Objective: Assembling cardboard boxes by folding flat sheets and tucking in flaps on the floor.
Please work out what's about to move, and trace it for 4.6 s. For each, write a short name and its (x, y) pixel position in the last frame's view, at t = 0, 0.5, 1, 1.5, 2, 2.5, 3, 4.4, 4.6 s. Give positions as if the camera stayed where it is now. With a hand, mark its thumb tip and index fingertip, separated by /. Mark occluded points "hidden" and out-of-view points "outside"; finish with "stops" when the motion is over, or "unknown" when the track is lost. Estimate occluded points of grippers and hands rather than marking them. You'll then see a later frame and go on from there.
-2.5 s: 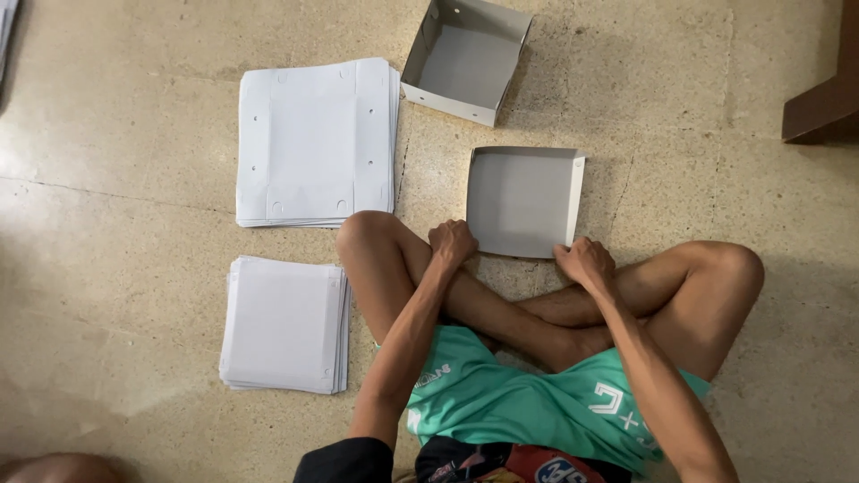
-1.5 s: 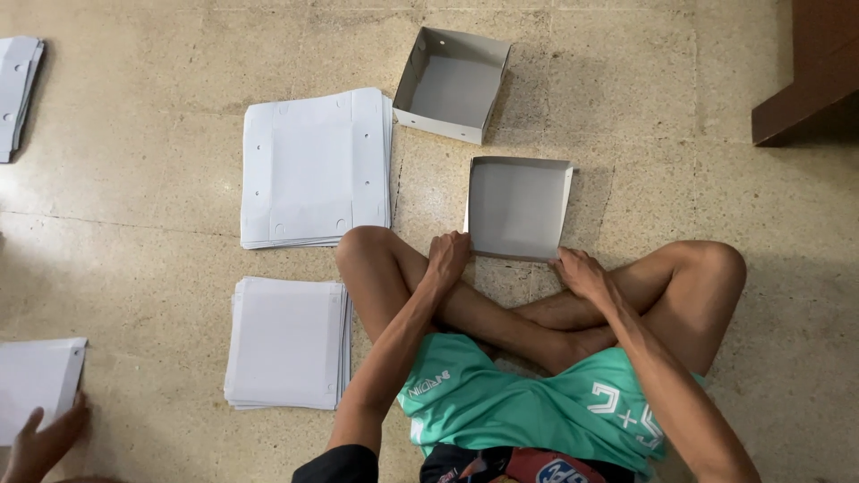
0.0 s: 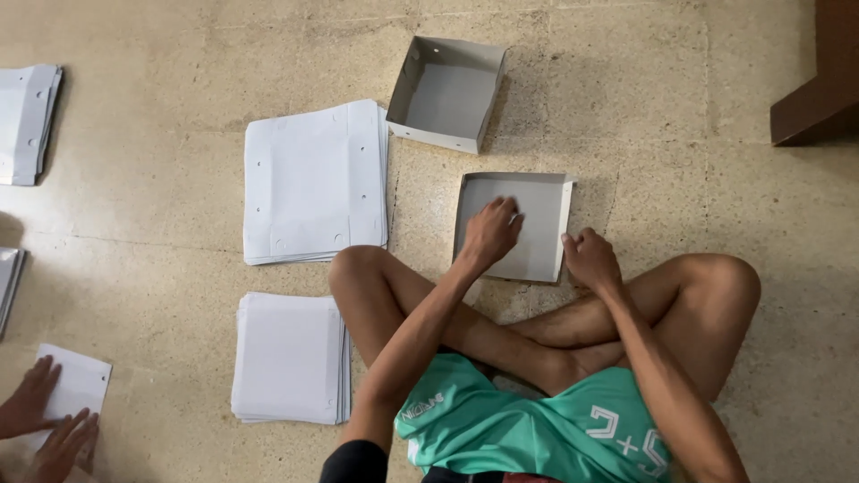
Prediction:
shallow white cardboard box lid: (515, 228) (509, 230) (509, 235) (505, 241) stops
left hand: (518, 218)/(510, 216) (562, 179)/(571, 183) (560, 176)/(564, 178) (556, 191)/(552, 189) (556, 197)/(556, 193) (553, 204)/(559, 199) (557, 207)/(560, 203) stops
right hand: (563, 238)/(575, 249) (571, 188)/(572, 197) (570, 197)/(565, 204) stops

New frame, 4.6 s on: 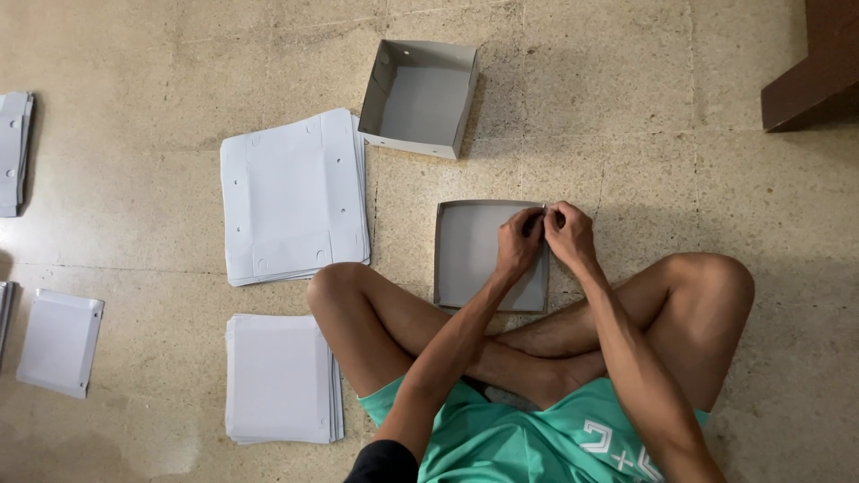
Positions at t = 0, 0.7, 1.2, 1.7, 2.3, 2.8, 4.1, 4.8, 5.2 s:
shallow white cardboard box lid: (490, 255) (502, 262) (512, 256) (511, 262) (510, 262) (510, 263) (504, 264) (503, 234) (500, 261)
left hand: (541, 220)/(544, 212) (452, 220)/(435, 206) (459, 213)/(466, 203) (454, 216)/(468, 211) (455, 217)/(470, 214) (456, 217)/(470, 215) (440, 213)/(458, 213) (421, 228)/(435, 228) (441, 211)/(447, 190)
right hand: (552, 210)/(546, 215) (543, 218)/(548, 222) (558, 207)/(565, 202) (555, 211)/(542, 208) (557, 215)/(545, 212) (557, 216)/(544, 213) (554, 205)/(537, 204) (568, 205)/(558, 198) (556, 203)/(540, 204)

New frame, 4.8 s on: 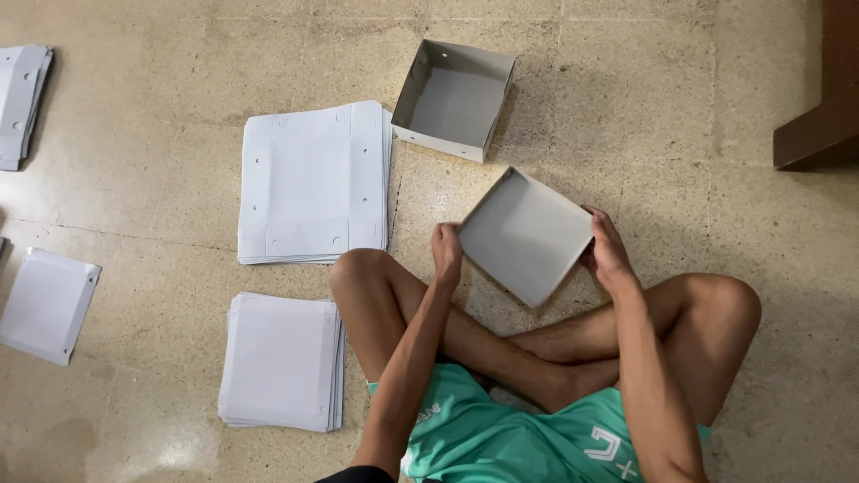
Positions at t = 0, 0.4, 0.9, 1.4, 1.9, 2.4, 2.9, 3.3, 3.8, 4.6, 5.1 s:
shallow white cardboard box lid: (525, 237) (523, 261) (524, 265) (526, 250) (535, 239) (531, 257) (531, 263) (539, 234) (529, 265) (526, 263) (531, 254)
left hand: (444, 223)/(457, 225) (473, 205)/(479, 186) (473, 210)/(488, 206) (463, 204)/(476, 198) (473, 213)/(476, 219) (477, 207)/(490, 189) (476, 213)/(489, 211) (457, 218)/(469, 228) (476, 210)/(491, 209) (470, 220)/(475, 217) (463, 211)/(473, 209)
right hand: (594, 215)/(582, 208) (583, 211)/(566, 211) (586, 212)/(564, 217) (592, 209)/(580, 199) (608, 207)/(590, 201) (594, 205)/(569, 202) (588, 206)/(567, 208) (608, 207)/(594, 203) (588, 205)/(567, 207) (575, 219)/(575, 199) (587, 216)/(597, 197)

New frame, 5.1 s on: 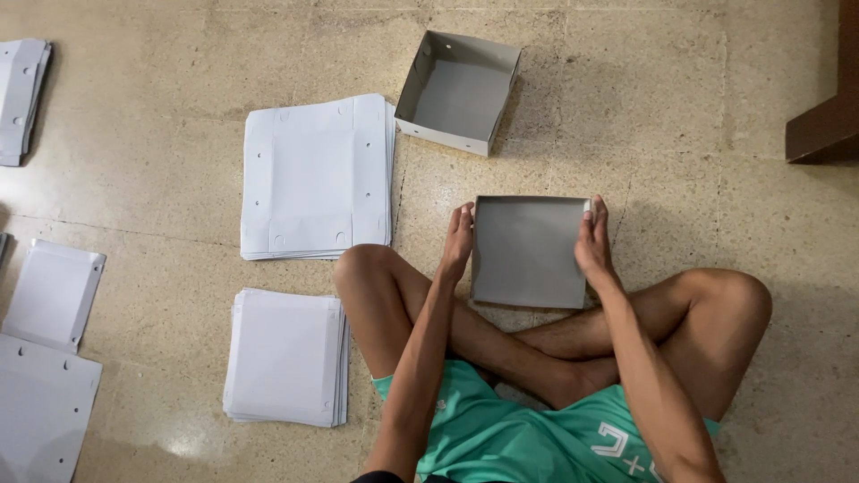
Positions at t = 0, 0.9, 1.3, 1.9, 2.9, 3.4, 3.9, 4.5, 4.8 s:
shallow white cardboard box lid: (530, 251) (554, 219) (595, 272) (551, 255) (617, 226) (596, 230) (509, 201) (507, 209) (515, 213)
deep cardboard box base with holes: (459, 93) (459, 93) (459, 93) (459, 93) (516, 210) (499, 216) (513, 261) hidden hidden
left hand: (461, 208)/(471, 205) (504, 227)/(499, 204) (548, 263)/(557, 256) (531, 210)/(522, 187) (552, 265)/(556, 265) (508, 253)/(520, 249) (456, 229)/(455, 228) (457, 235)/(453, 232) (468, 241)/(460, 234)
right hand: (586, 213)/(597, 193) (622, 221)/(605, 185) (589, 271)/(578, 238) (595, 260)/(579, 245) (658, 256)/(640, 240) (654, 249)/(657, 231) (555, 205)/(572, 200) (560, 226)/(577, 214) (564, 235)/(585, 220)

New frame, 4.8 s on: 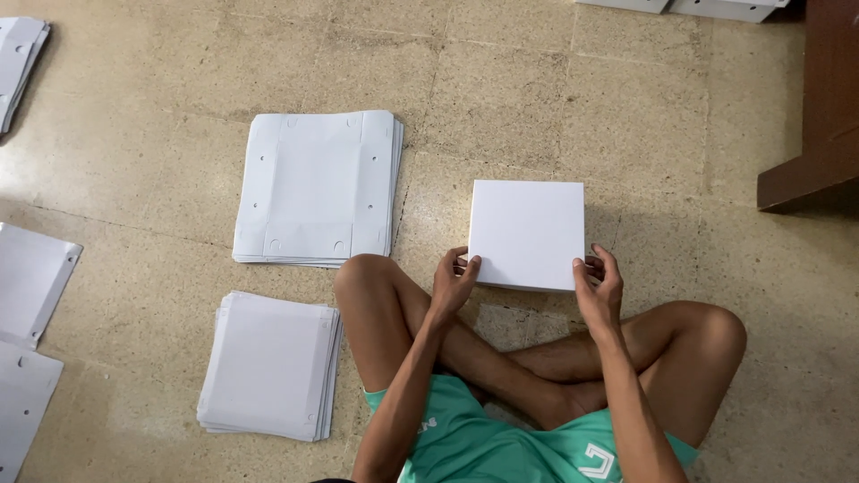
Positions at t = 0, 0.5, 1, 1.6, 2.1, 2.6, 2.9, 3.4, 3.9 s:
deep cardboard box base with holes: hidden hidden hidden hidden (529, 287) (517, 309) (525, 302) (524, 300) (535, 286)
left hand: (478, 258)/(468, 252) (484, 273)/(472, 261) (487, 263)/(475, 248) (488, 258)/(475, 243) (483, 251)/(453, 242) (482, 251)/(459, 219) (496, 242)/(478, 214) (498, 241)/(481, 213) (490, 261)/(456, 241)
right hand: (576, 259)/(593, 247) (581, 267)/(600, 255) (584, 277)/(586, 275) (581, 277)/(580, 279) (511, 296)/(508, 307) (527, 254)/(526, 250) (534, 224)/(549, 192) (571, 245)/(576, 227) (575, 293)/(611, 285)

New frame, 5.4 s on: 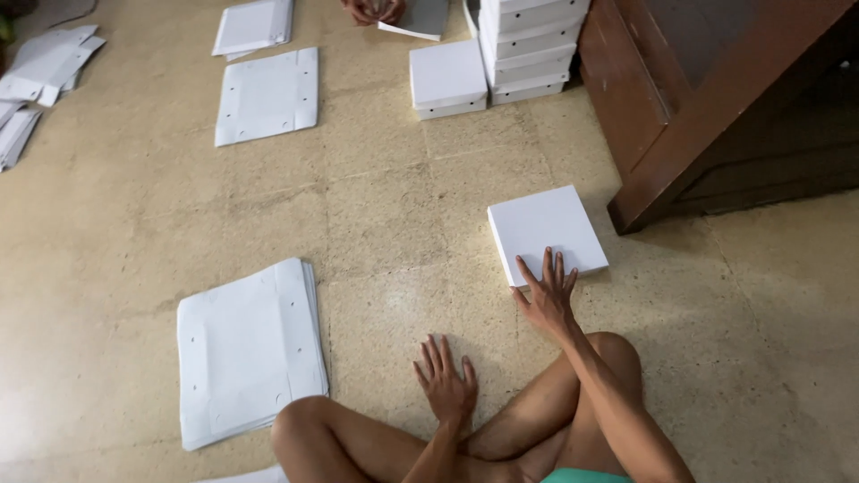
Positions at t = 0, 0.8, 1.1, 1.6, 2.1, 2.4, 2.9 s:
shallow white cardboard box lid: (546, 235) (555, 213) (553, 217) (568, 215) stops
deep cardboard box base with holes: (549, 262) (560, 232) (558, 234) (575, 245) (575, 245) (575, 245) hidden
right hand: (513, 291)/(519, 256) (525, 250)/(533, 219) (523, 250)/(534, 220) (499, 290)/(520, 255) (487, 329)/(487, 300) (475, 350)/(474, 320) (338, 350)/(339, 343)

